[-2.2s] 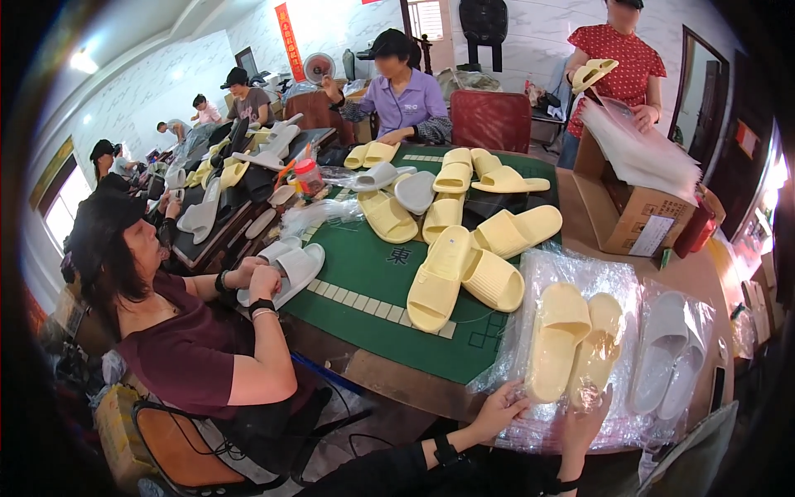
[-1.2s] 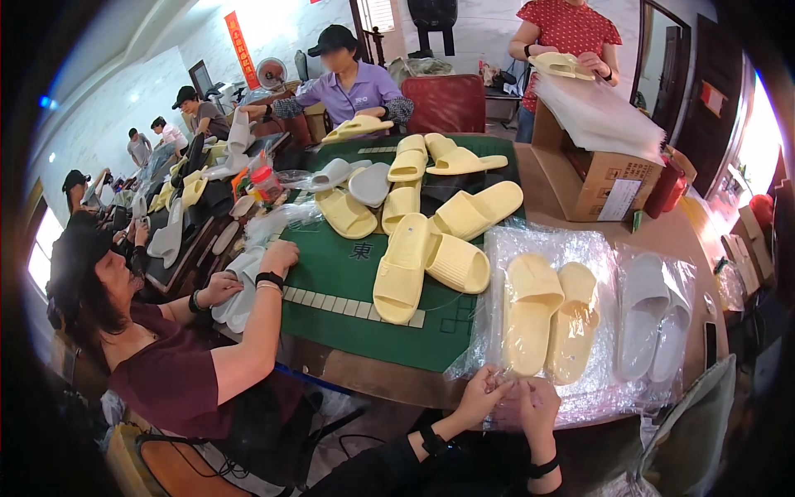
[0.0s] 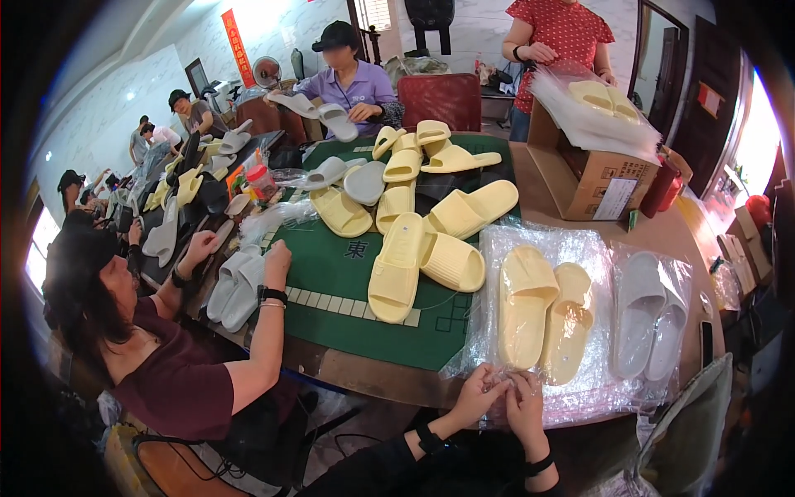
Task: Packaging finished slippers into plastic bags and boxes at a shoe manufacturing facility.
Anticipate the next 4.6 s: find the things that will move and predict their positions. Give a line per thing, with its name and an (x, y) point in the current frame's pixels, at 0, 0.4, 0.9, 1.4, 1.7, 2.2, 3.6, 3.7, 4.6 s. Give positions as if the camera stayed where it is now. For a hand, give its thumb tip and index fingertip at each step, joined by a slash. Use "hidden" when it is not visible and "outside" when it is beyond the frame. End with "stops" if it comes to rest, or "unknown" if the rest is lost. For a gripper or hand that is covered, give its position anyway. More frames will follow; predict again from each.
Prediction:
left hand: (506, 384)/(500, 374) (506, 384)/(501, 373) (506, 384)/(501, 373) (506, 385)/(501, 374) (509, 389)/(503, 381) (512, 400)/(507, 391) (510, 387)/(505, 375) (507, 396)/(505, 378) (395, 185)/(369, 173)
right hand: (510, 389)/(511, 375) (511, 389)/(510, 377) (509, 389)/(510, 376) (510, 389)/(511, 376) (515, 393)/(517, 383) (516, 399)/(518, 393) (515, 392)/(518, 379) stops

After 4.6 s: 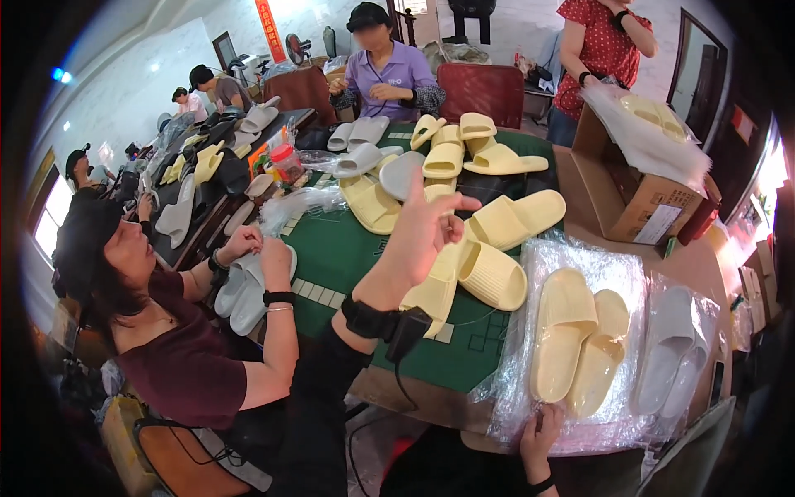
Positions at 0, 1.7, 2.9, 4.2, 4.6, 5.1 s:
left hand: (452, 195)/(417, 172) (496, 431)/(520, 409) (494, 405)/(502, 385) (489, 407)/(499, 393) stops

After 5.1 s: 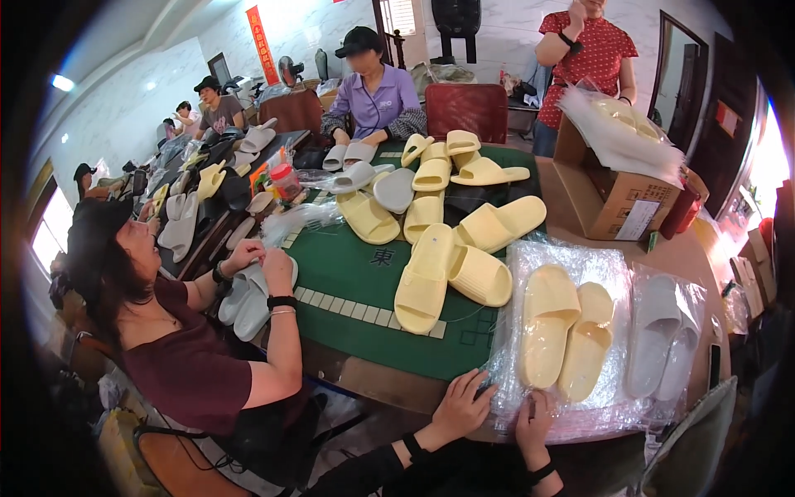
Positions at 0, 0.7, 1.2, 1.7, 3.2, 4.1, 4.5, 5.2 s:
left hand: (487, 400)/(496, 384) (487, 401)/(497, 384) (486, 401)/(496, 385) (487, 405)/(496, 385) (487, 408)/(495, 392) (488, 407)/(485, 402) stops
right hand: (528, 402)/(531, 394) (527, 404)/(531, 395) (527, 405)/(532, 394) (519, 421)/(532, 402) stops

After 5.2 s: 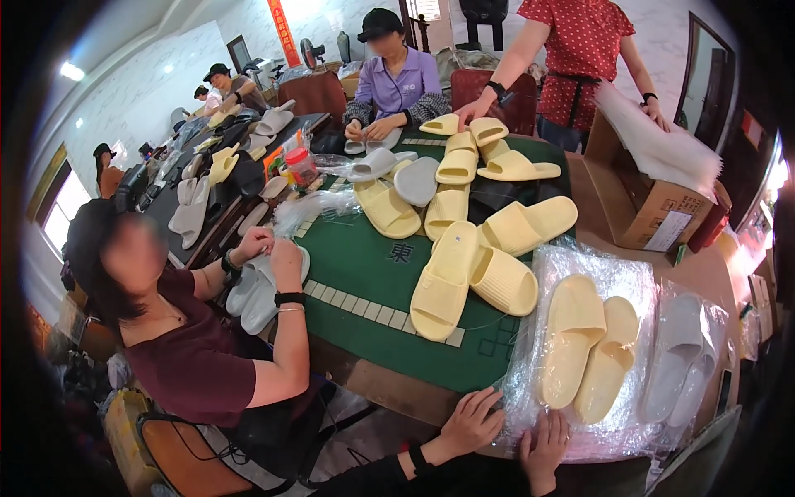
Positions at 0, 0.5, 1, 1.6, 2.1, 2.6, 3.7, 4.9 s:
bagged pair of yellow slippers: (589, 349) (589, 349) (589, 349) (589, 349) (586, 357) (600, 387) (664, 480) hidden
bagged pair of gray slippers: (679, 358) (679, 358) (679, 358) (679, 358) (679, 358) (679, 358) hidden (662, 348)
left hand: (501, 418)/(498, 413) (498, 417)/(496, 413) (513, 448)/(516, 405) (514, 420)/(511, 382) (519, 421)/(523, 399) (536, 468)/(542, 465) (510, 417)/(513, 386) (543, 429)/(554, 410)
right hand: (528, 434)/(543, 414) (525, 434)/(541, 415) (519, 433)/(541, 410) (530, 428)/(545, 408) (527, 434)/(533, 421) (575, 424)/(571, 409) (676, 487)/(678, 481) (686, 376)/(684, 392)

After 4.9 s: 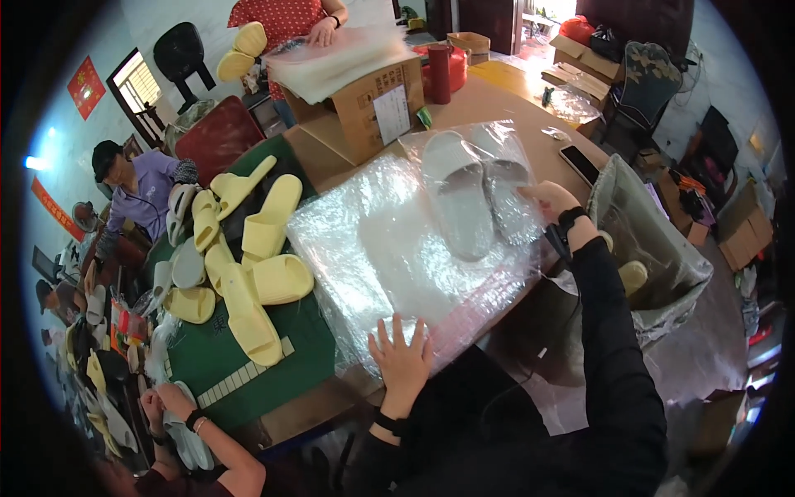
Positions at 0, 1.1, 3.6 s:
bagged pair of gray slippers: (478, 193) (665, 224) hidden
left hand: (429, 341)/(420, 321) (580, 325)/(581, 319) outside
right hand: (518, 191)/(532, 202) (687, 270)/(699, 242) (226, 262)/(228, 236)

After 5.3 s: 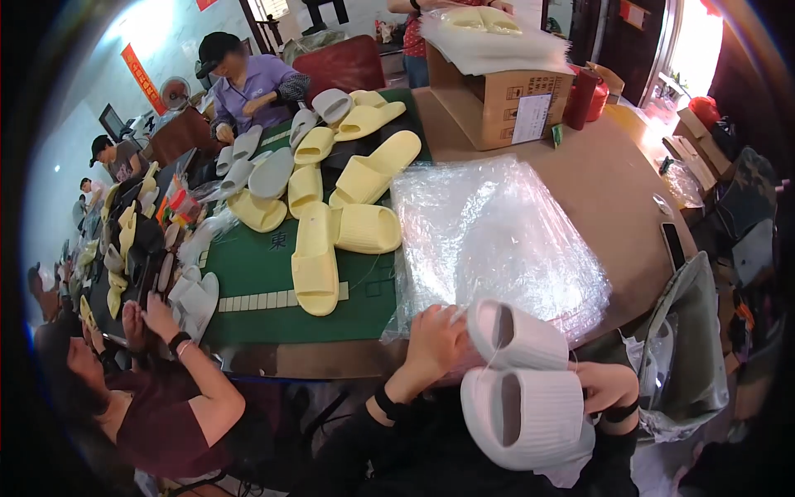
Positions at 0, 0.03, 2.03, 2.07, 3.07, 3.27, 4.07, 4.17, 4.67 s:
pair of gray slippers: (522, 388) (520, 392) (472, 259) (474, 259) (476, 240) (476, 240) (604, 208) (603, 198) (594, 207)
clear plastic bag: (494, 248) (495, 248) (482, 265) (483, 265) (475, 251) (480, 259) (603, 217) (602, 208) (598, 220)
left hand: (464, 336)/(469, 312) (463, 334)/(468, 308) (437, 320)/(424, 298) (437, 319)/(424, 298) (446, 324)/(438, 302) (458, 328)/(451, 299) unknown
right hand: (567, 415)/(543, 398) (565, 418)/(542, 401) (489, 313)/(501, 292) (498, 317)/(508, 300) (467, 336)/(471, 318) (470, 347)/(456, 359) (608, 261)/(609, 237) (622, 232)/(619, 216) (486, 314)/(492, 291)

